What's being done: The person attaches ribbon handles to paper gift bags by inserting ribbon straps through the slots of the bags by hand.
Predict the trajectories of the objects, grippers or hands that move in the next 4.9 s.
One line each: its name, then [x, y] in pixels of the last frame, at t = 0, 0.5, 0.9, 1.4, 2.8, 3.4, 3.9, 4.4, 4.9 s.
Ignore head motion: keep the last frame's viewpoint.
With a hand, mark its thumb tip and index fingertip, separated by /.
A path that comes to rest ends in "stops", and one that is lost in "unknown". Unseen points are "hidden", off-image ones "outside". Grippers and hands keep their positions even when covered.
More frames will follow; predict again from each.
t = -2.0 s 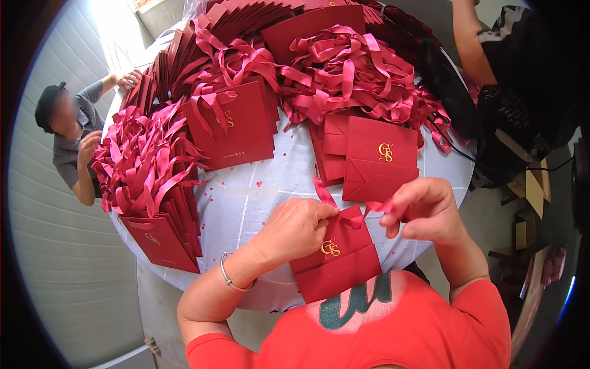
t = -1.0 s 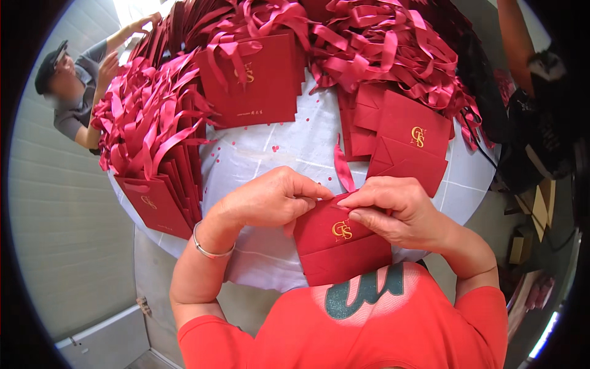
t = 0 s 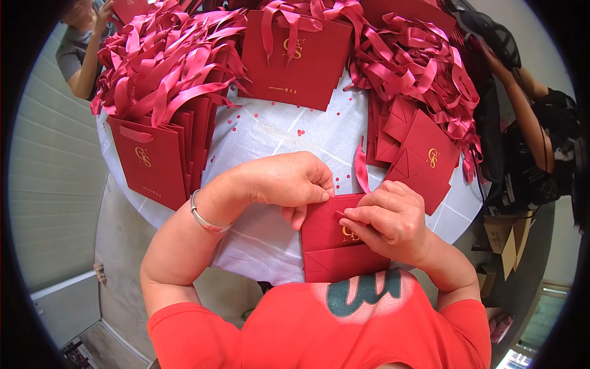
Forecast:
red paper gift bag with gold logo: [345, 240] [339, 245] [334, 247] [346, 247] [363, 244] [309, 235] [297, 247] [299, 236] [297, 237]
pink satin ribbon: [361, 172] [355, 173] [356, 172] [367, 161] [385, 234] [358, 227] [358, 227] [337, 232] [329, 204]
left hand: [328, 197]/[325, 204] [328, 196]/[326, 205] [328, 196]/[326, 207] [319, 203]/[327, 212] [325, 234]/[332, 228] [288, 194]/[302, 176] [277, 197]/[286, 180] [300, 247]/[268, 194] [302, 246]/[271, 196]
right hand: [347, 220]/[356, 214] [342, 214]/[352, 215] [341, 214]/[351, 216] [336, 214]/[348, 204] [337, 145]/[346, 131] [361, 208]/[358, 201] [347, 212]/[345, 210] [358, 167]/[357, 159] [346, 160]/[346, 155]

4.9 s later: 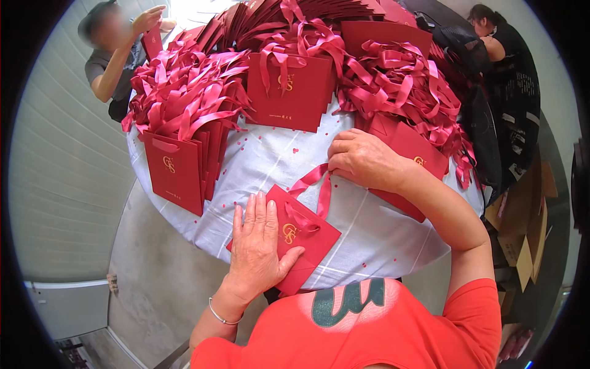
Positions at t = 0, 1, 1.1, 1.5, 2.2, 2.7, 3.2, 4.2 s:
red paper gift bag with gold logo: [293, 240] [295, 238] [297, 238] [297, 237] [298, 237] [299, 237] [298, 245] [305, 243]
left hand: [299, 250]/[271, 202] [295, 246]/[287, 214] [293, 245]/[288, 213] [294, 243]/[291, 214] [293, 242]/[292, 216] [293, 241]/[292, 215] [297, 242]/[292, 214] [297, 245]/[296, 218]
right hand: [336, 173]/[336, 169] [339, 169]/[341, 163] [343, 164]/[344, 158] [350, 163]/[348, 158] [356, 164]/[352, 159] [357, 166]/[354, 159] [300, 220]/[305, 208] [302, 211]/[307, 203]

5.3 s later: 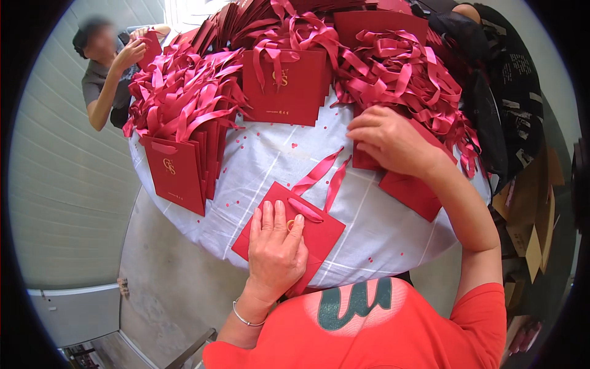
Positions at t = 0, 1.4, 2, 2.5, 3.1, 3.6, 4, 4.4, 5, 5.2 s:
red paper gift bag with gold logo: [304, 236] [331, 230] [314, 219] [324, 218] [327, 221] stops
pink satin ribbon: [307, 205] [310, 145] [327, 155] stops
pink satin ribbon: hidden hidden hidden hidden [359, 65] [344, 126] [365, 143] [368, 138] [400, 143] [390, 148]
left hand: [297, 239]/[299, 215] [282, 247]/[264, 222] [293, 221]/[275, 208] [294, 205]/[281, 185] [336, 117]/[337, 115] [315, 101]/[323, 99] [309, 104]/[317, 102] [336, 127]/[340, 122] [319, 172]/[321, 170] [323, 180]/[325, 175]
right hand: [362, 147]/[353, 136] [344, 111]/[327, 97] [365, 186]/[363, 176] [375, 176]/[374, 165] [365, 68]/[366, 71] [358, 147]/[355, 148] [405, 183]/[397, 173] [408, 156]/[403, 134] [410, 147]/[414, 137] [359, 201]/[356, 191]

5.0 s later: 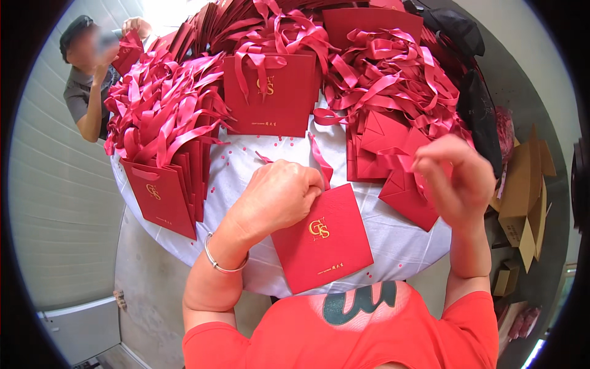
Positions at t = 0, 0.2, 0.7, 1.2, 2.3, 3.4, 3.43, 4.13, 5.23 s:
red paper gift bag with gold logo: [323, 240] [324, 241] [323, 246] [326, 244] [328, 250] [339, 256] [339, 256] [334, 256] [335, 254]
pink satin ribbon: [402, 161] [389, 161] [383, 173] [387, 176] [357, 217] [365, 224] [365, 225] [355, 230] [361, 229]
left hand: [313, 188]/[315, 184] [317, 195]/[320, 190] [320, 206]/[319, 200] [327, 207]/[326, 197] [332, 213]/[333, 201] [342, 221]/[340, 212] [344, 220]/[341, 212] stops
right hand: [412, 166]/[417, 156] [356, 218]/[353, 209] [351, 223]/[351, 213] [355, 215]/[356, 207] [354, 204]/[353, 199] [334, 159]/[338, 160] [333, 154]/[337, 155] [328, 141]/[330, 142] [327, 166]/[339, 161]

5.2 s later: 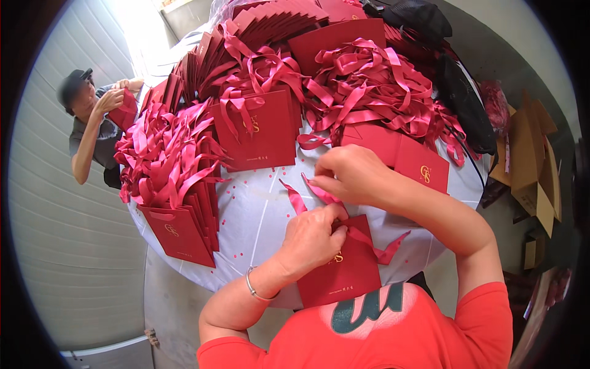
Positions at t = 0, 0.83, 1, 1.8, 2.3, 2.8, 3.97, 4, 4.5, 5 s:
pink satin ribbon: [360, 235] [363, 236] [361, 235] [373, 229] [373, 221] [346, 218] [341, 218] stops
left hand: [342, 227]/[340, 219] [344, 227]/[341, 220] [341, 226]/[340, 220] [342, 220]/[338, 214] [346, 217]/[342, 213] [342, 219]/[342, 208] [314, 235]/[322, 236] stops
right hand: [317, 185]/[328, 178] [317, 161]/[325, 156] [316, 164]/[325, 159] [398, 234]/[393, 231] [410, 232]/[402, 222] [354, 223]/[350, 216] [348, 236]/[345, 229] [348, 236]/[346, 230] [347, 243]/[341, 237] [342, 241]/[341, 237]

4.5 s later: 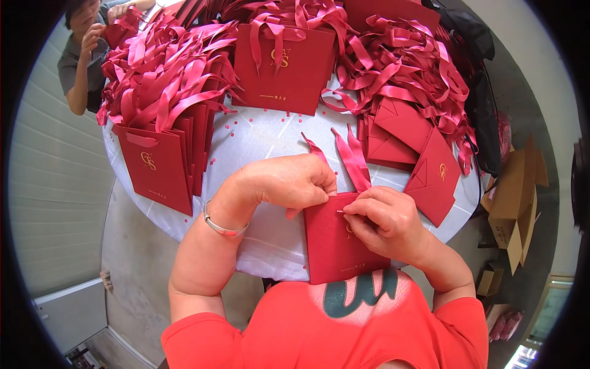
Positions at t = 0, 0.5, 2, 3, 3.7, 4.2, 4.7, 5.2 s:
red paper gift bag with gold logo: [345, 240] [345, 241] [353, 243] [366, 244] [345, 235] [342, 239] [340, 240] [336, 239]
pink satin ribbon: [315, 149] [315, 149] [315, 149] [315, 149] [315, 149] [315, 149] [349, 174] [344, 170]
pink satin ribbon: [358, 186] [357, 185] [368, 228] [352, 231] [341, 198] [341, 202] stops
left hand: [322, 202]/[324, 207] [323, 203]/[326, 208] [320, 212]/[329, 207] [328, 232]/[338, 225] [308, 195]/[307, 183] [324, 189]/[290, 193] [315, 170]/[308, 169] [311, 134]/[300, 135]
right hand: [354, 217]/[352, 209] [350, 214]/[353, 209] [345, 193]/[341, 189] [332, 156]/[337, 142] [371, 175]/[374, 168] [363, 211]/[367, 193] [361, 214]/[364, 196] [359, 216]/[362, 195]

